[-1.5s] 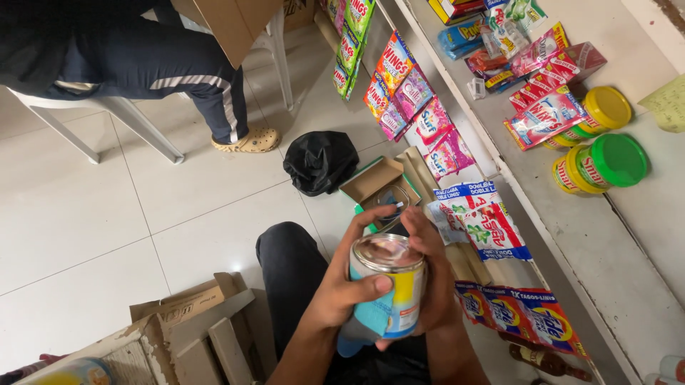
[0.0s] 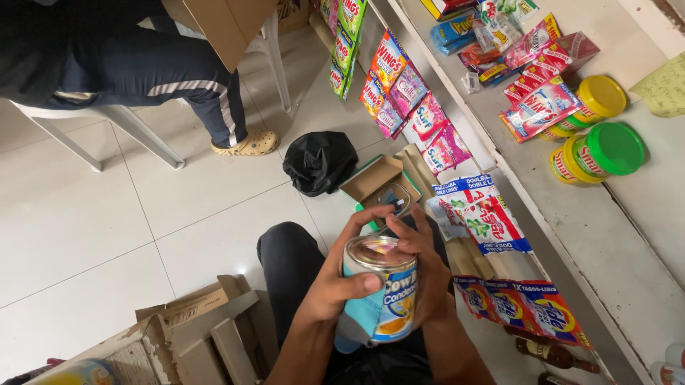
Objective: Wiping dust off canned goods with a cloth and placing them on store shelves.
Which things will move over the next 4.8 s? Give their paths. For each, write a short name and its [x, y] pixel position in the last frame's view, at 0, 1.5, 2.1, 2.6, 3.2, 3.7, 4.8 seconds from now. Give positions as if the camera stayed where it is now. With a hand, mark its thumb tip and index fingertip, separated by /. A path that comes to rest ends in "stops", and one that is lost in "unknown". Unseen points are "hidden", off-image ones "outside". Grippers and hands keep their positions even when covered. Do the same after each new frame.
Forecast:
blue and yellow Cow Bell milk can: [380, 289] [367, 275] [365, 267] [395, 287] [410, 260] [422, 242] [415, 231]
blue and gray striped cloth: [356, 317] [354, 307] [353, 303] [377, 325] [393, 294] [405, 270] [387, 253]
left hand: [377, 286]/[389, 210] [384, 280]/[360, 198] [380, 275]/[355, 199] [402, 297]/[399, 218] [414, 262]/[410, 201] [430, 252]/[427, 182] [417, 234]/[423, 182]
right hand: [368, 293]/[392, 250] [361, 300]/[386, 249] [366, 275]/[401, 224] [390, 264]/[412, 243] [400, 273]/[434, 224] [407, 265]/[454, 211] [390, 283]/[435, 205]

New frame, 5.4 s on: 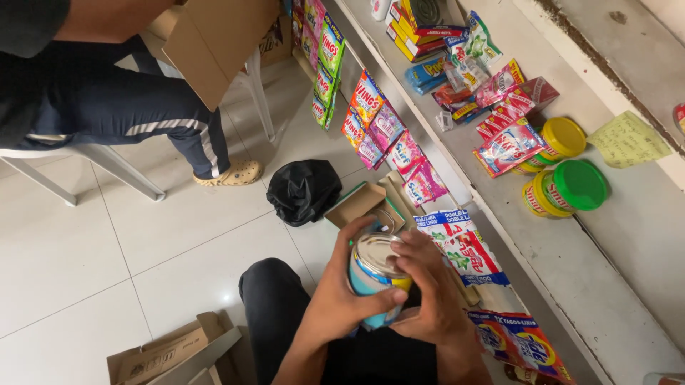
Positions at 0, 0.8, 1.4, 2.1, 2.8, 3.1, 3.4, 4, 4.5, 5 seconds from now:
blue and yellow Cow Bell milk can: [380, 278] [382, 279] [375, 281] [374, 298] [376, 282] [372, 282] [376, 270] [381, 262] [373, 293] [374, 277]
blue and gray striped cloth: [364, 294] [371, 301] [352, 323] [346, 319] [354, 316] [346, 313] [369, 300] [367, 304] [344, 327] [353, 298]
left hand: [398, 298]/[374, 222] [403, 300]/[381, 224] [378, 286]/[383, 224] [367, 306]/[394, 234] [385, 296]/[385, 226] [374, 293]/[387, 228] [397, 286]/[372, 220] [400, 271]/[376, 209] [363, 291]/[398, 232] [385, 285]/[385, 212]
right hand: [376, 292]/[399, 262] [376, 290]/[403, 262] [369, 299]/[403, 251] [370, 318]/[405, 278] [365, 297]/[404, 262] [367, 300]/[401, 253] [375, 278]/[392, 249] [380, 287]/[416, 245] [365, 317]/[403, 269] [368, 290]/[401, 259]

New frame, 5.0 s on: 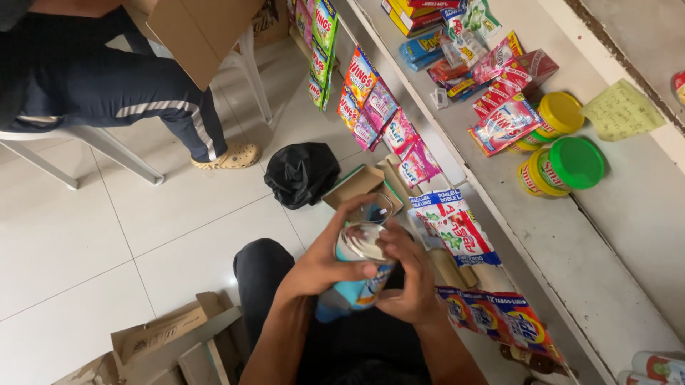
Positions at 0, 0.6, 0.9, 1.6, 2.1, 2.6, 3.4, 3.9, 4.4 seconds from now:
blue and yellow Cow Bell milk can: [363, 265] [368, 256] [364, 267] [348, 281] [365, 259] [371, 251] [369, 260] [365, 254] [352, 246]
blue and gray striped cloth: [340, 287] [359, 287] [336, 290] [320, 308] [342, 283] [358, 282] [338, 285] [327, 265] [308, 281]
left hand: [372, 274]/[374, 200] [394, 266]/[366, 194] [351, 256]/[382, 208] [347, 267]/[370, 203] [369, 263]/[377, 196] [398, 265]/[365, 194] [343, 235]/[374, 195] [310, 203]/[354, 178] [282, 233]/[324, 192]
right hand: [358, 279]/[389, 247] [381, 254]/[388, 237] [353, 286]/[383, 235] [344, 297]/[372, 261] [361, 266]/[388, 228] [387, 253]/[386, 232] [368, 297]/[392, 253] [341, 287]/[390, 267] [324, 280]/[386, 211]

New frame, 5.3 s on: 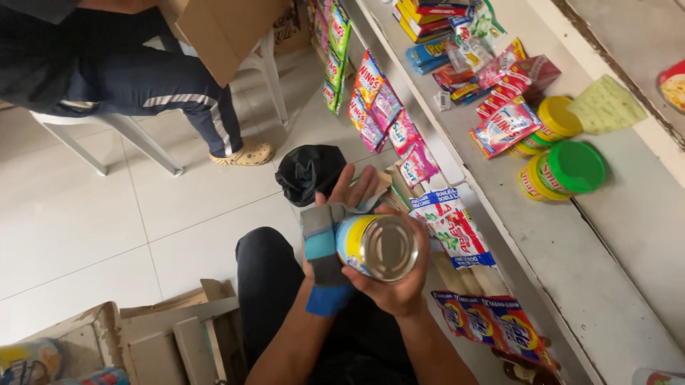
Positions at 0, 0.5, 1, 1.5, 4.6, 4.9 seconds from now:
blue and yellow Cow Bell milk can: [376, 246] [466, 195] [459, 199] [436, 219] outside outside
blue and gray striped cloth: [324, 255] [362, 259] [387, 257] [404, 255] hidden hidden
left hand: [315, 193]/[351, 166] [349, 208]/[392, 191] [384, 198]/[420, 177] [406, 190]/[430, 177] unknown
right hand: [343, 270]/[408, 215] [425, 209]/[516, 177] [409, 219]/[495, 187] [395, 246]/[460, 198] [674, 97]/outside [679, 93]/outside

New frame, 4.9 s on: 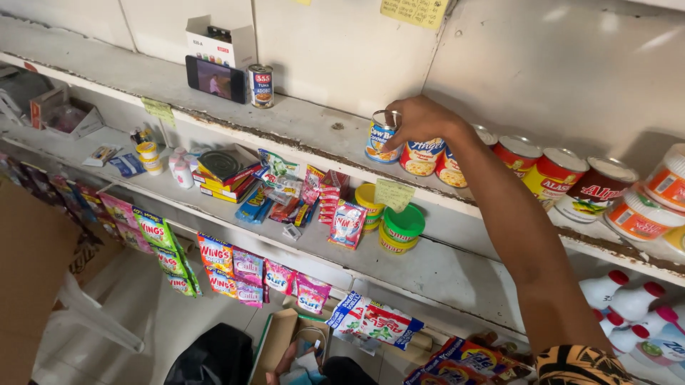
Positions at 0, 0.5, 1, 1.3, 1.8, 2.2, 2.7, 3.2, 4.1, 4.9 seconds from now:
blue and yellow Cow Bell milk can: [384, 137] [379, 144] [357, 210] stops
right hand: [385, 153]/[390, 124] [376, 158]/[384, 110] [333, 238]/[333, 160] outside outside unknown

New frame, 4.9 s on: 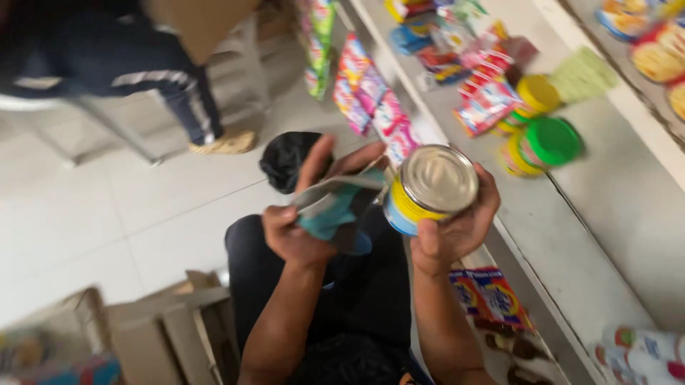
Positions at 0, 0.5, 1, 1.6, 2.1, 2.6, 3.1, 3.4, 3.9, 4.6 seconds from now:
blue and gray striped cloth: [337, 211] [400, 216] [425, 216] [426, 208] [421, 203] [451, 202] [468, 213] [464, 223] [447, 225] [426, 208]
blue and yellow Cow Bell milk can: [430, 189] [443, 244] [444, 253] [443, 249] [462, 246] [486, 227] [480, 239] [473, 241] [464, 242] [429, 250]
left hand: [290, 211]/[330, 141] [383, 171]/[436, 144] [395, 174]/[456, 158] [391, 178]/[427, 170] [404, 203]/[434, 200] [457, 234]/[468, 191] [465, 236]/[484, 199] [453, 238]/[465, 190] [439, 231]/[447, 199] [386, 238]/[418, 218]
right hand: [429, 226]/[481, 173] [442, 273]/[489, 224] [440, 273]/[479, 225] [478, 267]/[473, 212] [489, 270]/[501, 205] [456, 236]/[545, 223] [496, 256]/[529, 221] [476, 259]/[520, 223] [467, 272]/[511, 226] [418, 268]/[482, 238]

